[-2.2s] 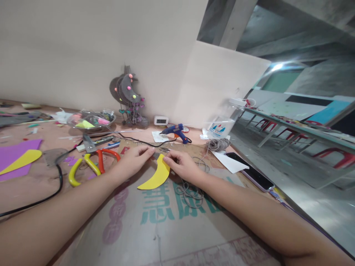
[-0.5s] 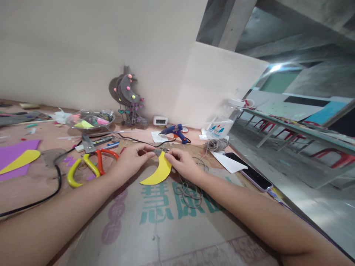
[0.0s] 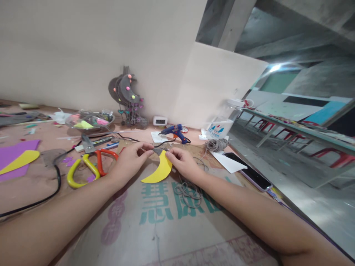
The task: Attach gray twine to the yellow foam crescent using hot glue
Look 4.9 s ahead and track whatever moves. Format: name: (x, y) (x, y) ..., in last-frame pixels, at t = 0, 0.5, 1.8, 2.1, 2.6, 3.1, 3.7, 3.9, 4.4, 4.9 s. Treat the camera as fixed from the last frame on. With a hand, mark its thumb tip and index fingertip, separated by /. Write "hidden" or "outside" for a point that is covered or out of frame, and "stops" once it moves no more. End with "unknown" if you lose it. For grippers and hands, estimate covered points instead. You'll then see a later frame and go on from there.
left hand: (152, 151)/(153, 150) (152, 152)/(153, 150) (151, 154)/(155, 151) (155, 151)/(154, 155) (154, 151)/(153, 156) (156, 154)/(156, 158) stops
right hand: (166, 154)/(168, 161) (166, 154)/(168, 161) (165, 154)/(168, 162) (166, 154)/(169, 162) (170, 149)/(168, 151) (163, 159)/(164, 163) stops

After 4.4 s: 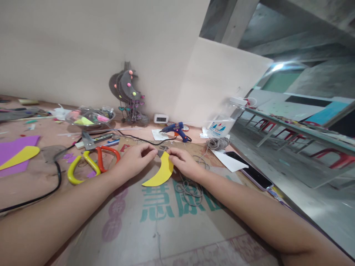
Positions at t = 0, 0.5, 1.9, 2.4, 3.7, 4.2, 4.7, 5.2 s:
right hand: (168, 157)/(166, 160) (164, 157)/(166, 162) (166, 156)/(166, 162) (164, 156)/(166, 160) (179, 139)/(178, 143) (175, 144)/(173, 144) (173, 145)/(170, 146) (172, 145)/(169, 149)

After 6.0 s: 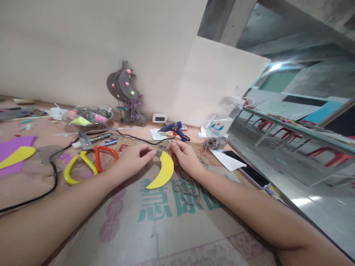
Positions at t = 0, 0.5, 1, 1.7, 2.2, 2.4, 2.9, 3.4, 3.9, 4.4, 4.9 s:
left hand: (156, 152)/(154, 158) (156, 152)/(154, 158) (155, 152)/(154, 157) (156, 151)/(153, 158) (156, 151)/(156, 151) (156, 153)/(158, 148) (154, 151)/(156, 148) (154, 151)/(155, 150) stops
right hand: (171, 143)/(168, 151) (169, 146)/(167, 149) (169, 148)/(166, 148) (167, 148)/(171, 155) stops

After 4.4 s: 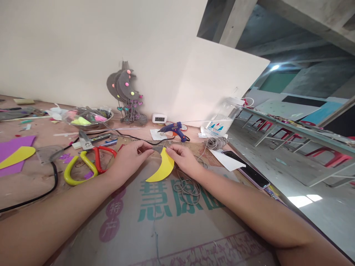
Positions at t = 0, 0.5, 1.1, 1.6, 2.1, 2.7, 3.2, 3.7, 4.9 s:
yellow foam crescent: (165, 166) (165, 167) (165, 167) (164, 166) (164, 167) (161, 168) (159, 164) (161, 152) (166, 148)
left hand: (153, 151)/(152, 150) (152, 150)/(153, 150) (152, 149)/(152, 151) (152, 149)/(153, 149) (152, 149)/(153, 149) (154, 148)/(153, 153) (152, 146)/(151, 150) (150, 141)/(149, 143) (151, 144)/(148, 153)
right hand: (166, 150)/(167, 157) (166, 150)/(168, 157) (166, 150)/(168, 157) (166, 150)/(167, 157) (166, 150)/(168, 157) (164, 151)/(167, 159) (164, 152)/(166, 159) (165, 153)/(170, 153) (186, 133)/(186, 132)

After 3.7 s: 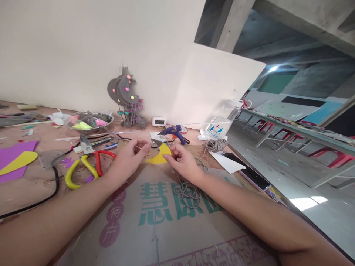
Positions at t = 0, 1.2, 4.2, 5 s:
blue hot glue gun: (173, 131) (173, 131) hidden (178, 119)
left hand: (150, 145)/(149, 146) (151, 148)/(148, 156) (153, 152)/(148, 160) (153, 152)/(149, 160)
right hand: (165, 156)/(169, 156) (185, 136)/(186, 135) unknown

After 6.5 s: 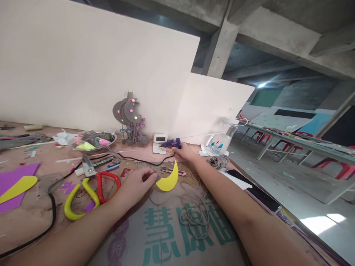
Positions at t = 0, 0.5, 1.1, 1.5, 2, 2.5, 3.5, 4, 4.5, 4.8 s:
yellow foam crescent: (170, 180) (170, 181) (169, 184) (171, 184) (171, 183) (170, 183) (166, 178) (166, 171) stops
blue hot glue gun: (172, 144) (174, 145) (174, 145) (174, 145) (174, 146) (179, 138) (190, 177) (185, 184) (183, 188) (182, 189)
left hand: (157, 175)/(153, 183) (157, 175)/(154, 183) (157, 174)/(153, 183) (157, 174)/(153, 183) (157, 174)/(153, 183) (156, 174)/(153, 183) (155, 172)/(153, 179) (153, 171)/(150, 176) stops
right hand: (172, 147)/(174, 147) (171, 156)/(169, 155) unknown

